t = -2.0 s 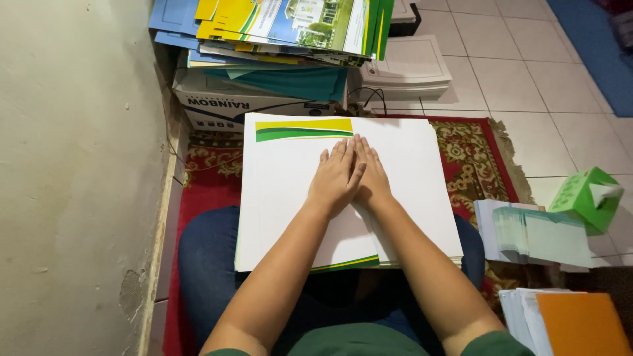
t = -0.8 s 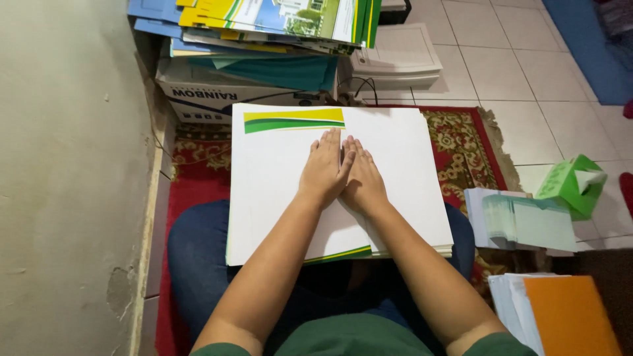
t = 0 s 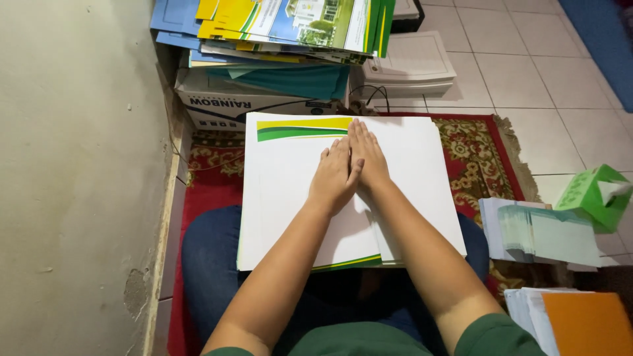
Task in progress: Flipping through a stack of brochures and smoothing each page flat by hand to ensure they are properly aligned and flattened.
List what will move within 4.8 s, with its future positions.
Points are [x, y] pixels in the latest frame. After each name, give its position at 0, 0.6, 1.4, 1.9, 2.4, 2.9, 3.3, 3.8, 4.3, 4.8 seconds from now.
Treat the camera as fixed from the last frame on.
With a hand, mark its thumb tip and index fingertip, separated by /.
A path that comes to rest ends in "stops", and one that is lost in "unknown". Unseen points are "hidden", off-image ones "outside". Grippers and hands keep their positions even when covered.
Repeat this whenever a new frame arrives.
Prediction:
right hand: [346, 150]/[349, 122] [347, 189]/[355, 159] [346, 176]/[353, 144] [344, 174]/[354, 143] [348, 186]/[358, 158] [349, 195]/[358, 170] [347, 190]/[357, 165] [352, 155]/[354, 123] stops

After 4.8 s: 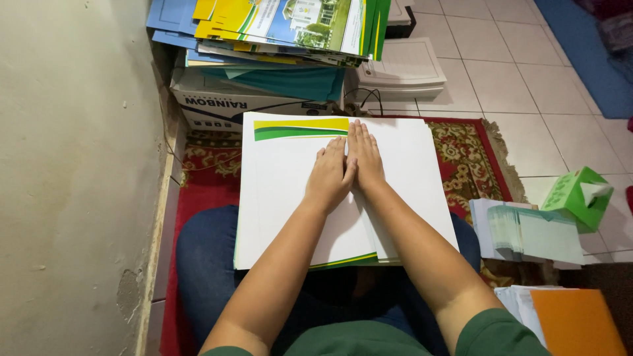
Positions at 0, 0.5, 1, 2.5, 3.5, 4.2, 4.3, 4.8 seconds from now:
left hand: [357, 160]/[344, 140] [356, 159]/[344, 140] [356, 158]/[345, 139] [356, 157]/[349, 136] [349, 157]/[350, 135] [341, 149]/[339, 127] stops
right hand: [346, 155]/[352, 125] [349, 156]/[352, 124] [348, 183]/[354, 155] [347, 208]/[357, 179] [345, 213]/[359, 185] [337, 165]/[345, 134] [342, 151]/[346, 125] [340, 189]/[352, 163]

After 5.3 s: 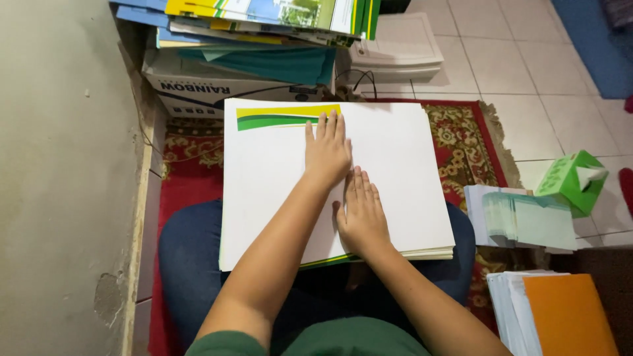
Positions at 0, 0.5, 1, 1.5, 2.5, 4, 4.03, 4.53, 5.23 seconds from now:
green and yellow printed brochure: [291, 185] [287, 183] [287, 186] [289, 185] [282, 187] [347, 123] [351, 118] [342, 153] [363, 135]
left hand: [349, 141]/[341, 117] [347, 138]/[337, 113] [336, 139]/[332, 115] [337, 139]/[332, 118] [352, 128]/[340, 102] [405, 180]/[373, 184] [408, 178]/[378, 186] [340, 181]/[342, 204] [352, 168]/[349, 155]
right hand: [336, 202]/[349, 173] [332, 201]/[347, 172] [330, 136]/[334, 107] [331, 151]/[338, 122] [344, 199]/[353, 170] [385, 209]/[394, 233] [389, 209]/[399, 233] [425, 215]/[406, 207] [455, 191]/[447, 167]

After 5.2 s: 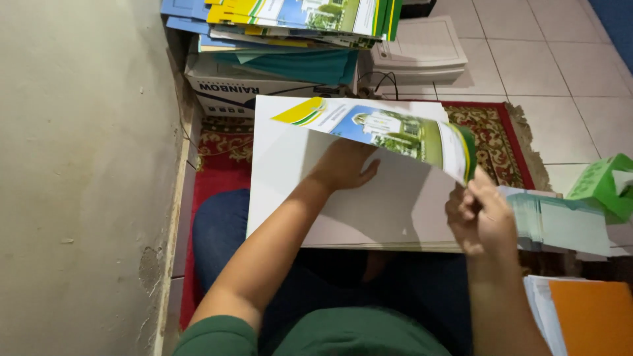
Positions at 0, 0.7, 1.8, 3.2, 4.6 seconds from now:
green and yellow printed brochure: [386, 133] outside stops
green and yellow printed brochure: [356, 183] [356, 183] [356, 183] [362, 177] [384, 166]
left hand: [373, 163]/[371, 151] [352, 139]/[350, 142] [353, 145]/[357, 137] [355, 164]/[363, 150] [378, 157]/[378, 162]

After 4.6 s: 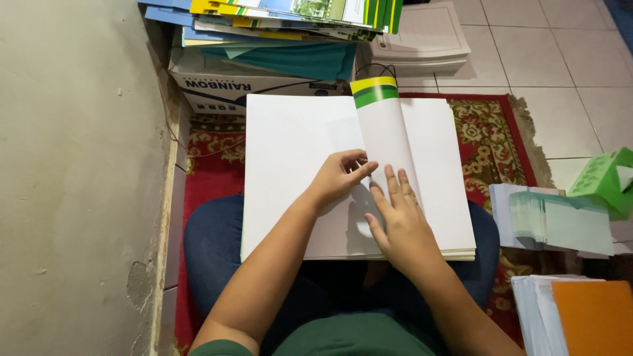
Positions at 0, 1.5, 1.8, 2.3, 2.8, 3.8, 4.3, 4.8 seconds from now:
green and yellow printed brochure: [381, 173] [330, 183] [320, 187] stops
left hand: [375, 163]/[375, 167] [272, 162]/[262, 146] [368, 150]/[363, 127] [361, 150]/[358, 127] [367, 147]/[359, 126] [361, 140]/[354, 120] [363, 141]/[355, 123] [362, 138]/[350, 119]
right hand: [368, 218]/[371, 188] [395, 195]/[391, 183] [386, 200]/[379, 179] [374, 202]/[377, 179] [352, 164]/[353, 137] [347, 155]/[350, 120] [355, 177]/[360, 149] [347, 157]/[348, 122]

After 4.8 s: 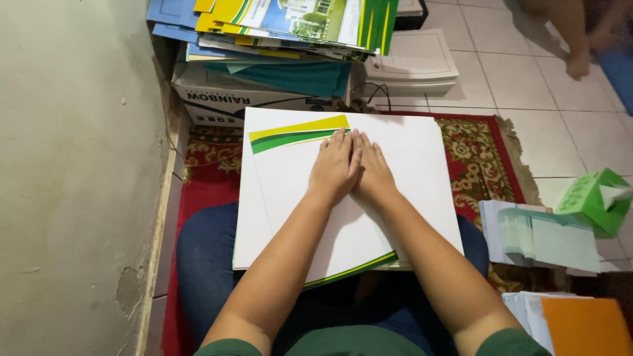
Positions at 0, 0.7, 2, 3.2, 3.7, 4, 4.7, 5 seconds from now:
right hand: [347, 169]/[349, 136] [353, 182]/[359, 153] [351, 190]/[360, 163] [344, 163]/[345, 135] [351, 192]/[360, 165] [345, 167]/[348, 134] [347, 166]/[350, 136] [352, 202]/[362, 175]

